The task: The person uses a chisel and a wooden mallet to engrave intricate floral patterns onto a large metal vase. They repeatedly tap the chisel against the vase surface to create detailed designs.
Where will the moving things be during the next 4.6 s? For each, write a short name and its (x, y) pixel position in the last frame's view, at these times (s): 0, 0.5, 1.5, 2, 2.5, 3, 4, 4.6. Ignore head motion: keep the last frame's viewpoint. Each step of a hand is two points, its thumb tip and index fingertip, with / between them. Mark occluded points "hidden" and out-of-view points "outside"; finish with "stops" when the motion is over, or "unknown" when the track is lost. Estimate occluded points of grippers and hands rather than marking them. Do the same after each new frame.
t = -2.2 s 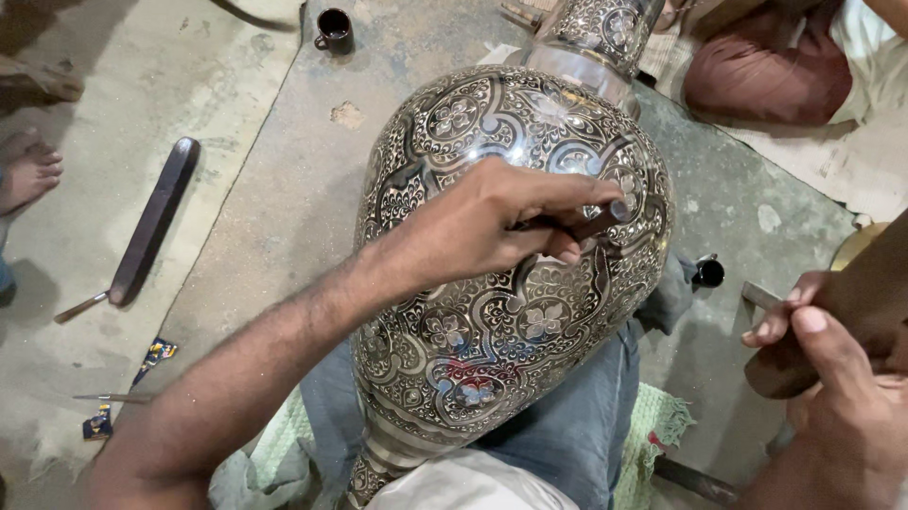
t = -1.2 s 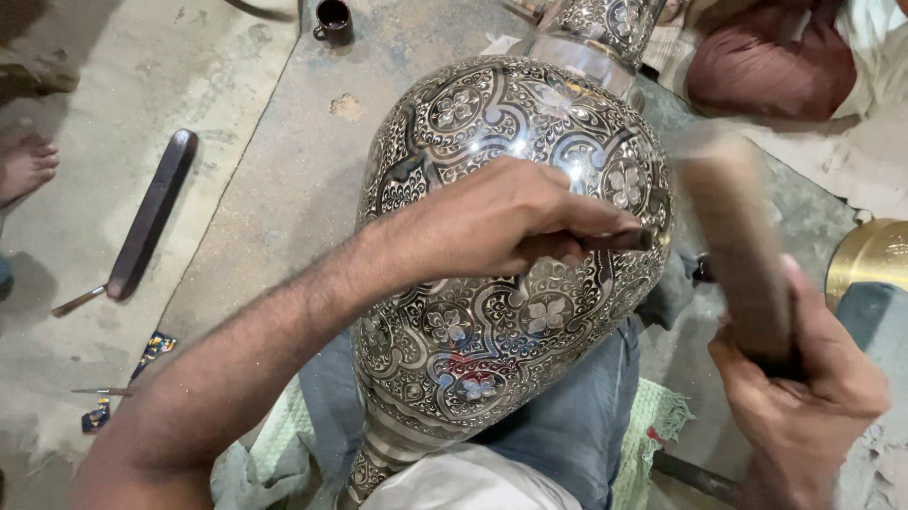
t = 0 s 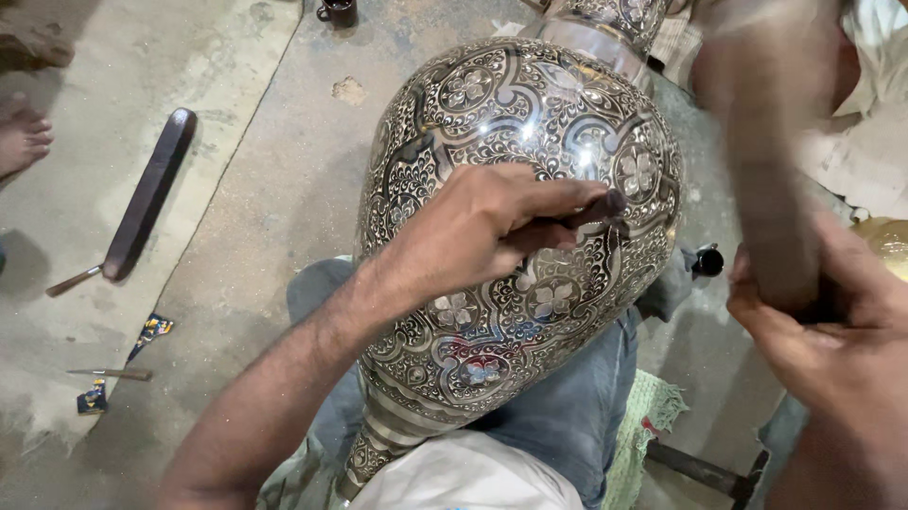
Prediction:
metal engraving chisel: (592, 211) (578, 215) (559, 223) (537, 241) (535, 235) (527, 244) (576, 186) (573, 196)
wooden mallet stick: (766, 170) (700, 185) (752, 150) (640, 226) (637, 188) (681, 190) (731, 242) (715, 167)
left hand: (564, 239)/(595, 197) (552, 241)/(580, 201) (536, 252)/(549, 214) (540, 262)/(549, 238) (523, 267)/(537, 225) (533, 274)/(528, 236) (582, 215)/(579, 155) (592, 213)/(577, 167)
right hand: (736, 292)/(767, 215) (731, 269)/(749, 193) (723, 251)/(731, 204) (710, 267)/(703, 183) (740, 295)/(710, 213) (728, 279)/(720, 200) (746, 339)/(770, 258) (844, 257)/(820, 162)

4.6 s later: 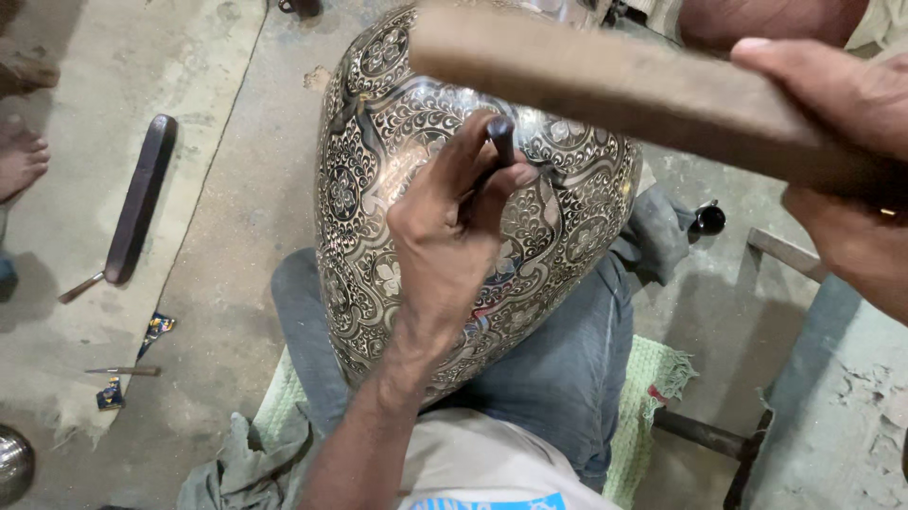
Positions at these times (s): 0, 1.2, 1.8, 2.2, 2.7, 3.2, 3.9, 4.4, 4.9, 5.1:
metal engraving chisel: (498, 146) (592, 187) (586, 228) (586, 233) (585, 231) (583, 224) (578, 213) (574, 203) (570, 191) (565, 186)
wooden mallet stick: (653, 99) (786, 221) (659, 277) (682, 297) (672, 309) (758, 330) (737, 294) (674, 262) (784, 218) (730, 218)
left hand: (521, 162)/(496, 114) (558, 204)/(608, 179) (559, 222)/(597, 225) (556, 233)/(579, 231) (554, 225)/(570, 225) (546, 218)/(578, 218) (535, 213)/(582, 213) (539, 212)/(570, 198) (541, 209)/(572, 189) (537, 211)/(576, 175)
right hand: (802, 181)/(755, 75) (644, 307)/(671, 304) (595, 328)/(619, 326) (600, 325)/(621, 328) (595, 335)/(620, 329) (621, 323)/(682, 287) (624, 317)/(645, 306) (630, 316)/(665, 290) (650, 284)/(679, 255) (660, 284)/(685, 225)

